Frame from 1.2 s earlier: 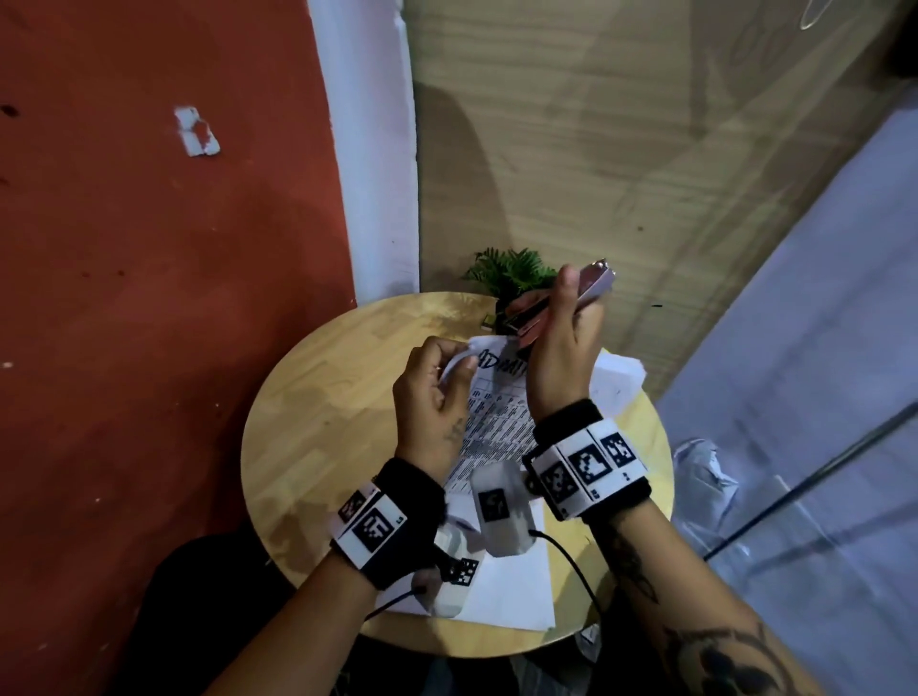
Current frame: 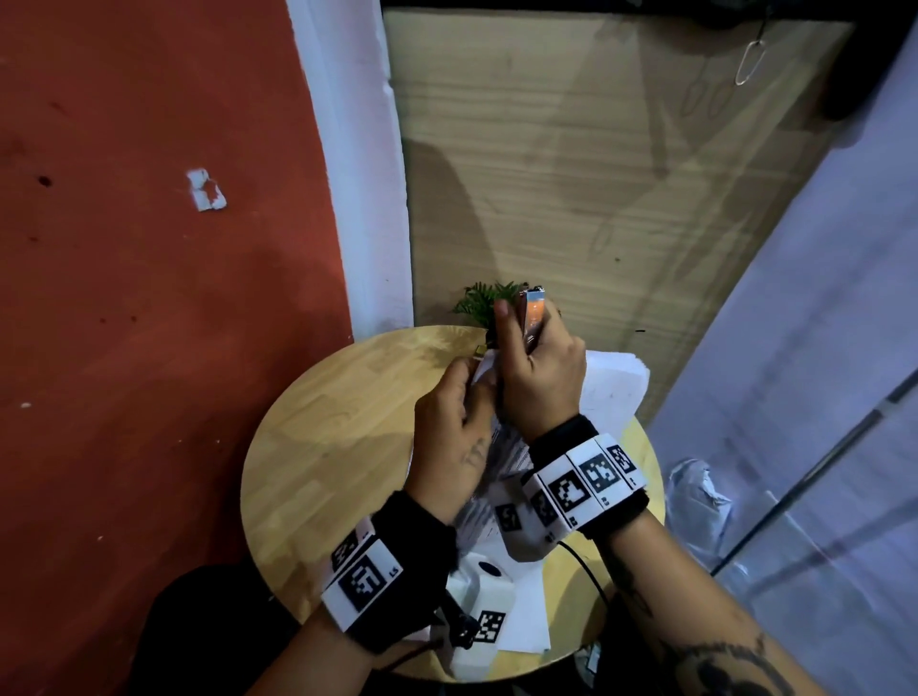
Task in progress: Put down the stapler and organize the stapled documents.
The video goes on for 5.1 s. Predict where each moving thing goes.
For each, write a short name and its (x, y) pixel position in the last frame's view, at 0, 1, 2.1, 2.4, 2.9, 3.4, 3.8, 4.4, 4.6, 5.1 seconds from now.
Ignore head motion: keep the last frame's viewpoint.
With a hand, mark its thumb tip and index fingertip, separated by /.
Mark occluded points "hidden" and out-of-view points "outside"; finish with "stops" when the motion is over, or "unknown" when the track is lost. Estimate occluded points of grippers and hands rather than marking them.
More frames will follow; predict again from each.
small metal stapler: (531, 316) (512, 421) (552, 510) (540, 524) (541, 526) (586, 437) (572, 487) (599, 440) (599, 439) (596, 387)
white ADMIN paper set: (524, 428) (406, 415) (325, 502) (304, 497) stops
white ADMIN paper set: (519, 596) (519, 596) (519, 596) (519, 596) (479, 467) (516, 374) (506, 402) (496, 416) (494, 425) (469, 422)
left hand: (492, 375)/(497, 380) (352, 333)/(349, 310) (318, 458)/(293, 446) (436, 479)/(405, 480) (446, 482)/(428, 487) (462, 410)/(460, 400) (460, 423)/(432, 408) (419, 372)/(427, 381) (439, 393)/(420, 385) (435, 392)/(436, 389)
right hand: (503, 303)/(515, 339) (470, 414)/(481, 400) (528, 506)/(538, 526) (526, 517)/(536, 531) (530, 528)/(541, 527) (563, 432)/(581, 436) (556, 475)/(564, 487) (575, 432)/(596, 452) (576, 431)/(593, 445) (594, 370)/(571, 373)

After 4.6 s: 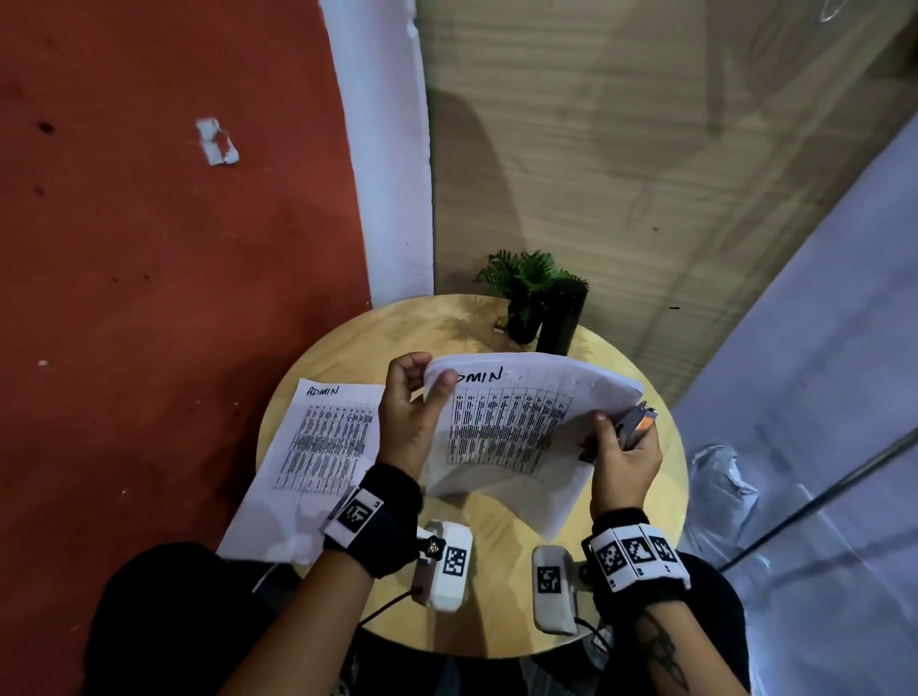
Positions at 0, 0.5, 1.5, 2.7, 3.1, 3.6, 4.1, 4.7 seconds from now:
small metal stapler: (627, 428) (631, 375) (474, 327) (593, 393) (531, 387) (379, 456) (397, 455) (472, 475)
white ADMIN paper set: (516, 431) (503, 429) (488, 417) (484, 409) (433, 429) (314, 472) (330, 471) (405, 482)
left hand: (455, 371)/(435, 361) (451, 369)/(452, 366) (459, 373)/(474, 374) (450, 316)/(440, 311) (376, 428)/(379, 422) (273, 451)/(266, 448) (294, 449)/(284, 448) (357, 495)/(342, 460)
right hand: (602, 417)/(619, 434) (630, 356)/(603, 357) (449, 318)/(467, 328) (565, 393)/(571, 382) (512, 390)/(517, 392) (373, 463)/(378, 460) (394, 466)/(402, 466) (459, 483)/(465, 494)

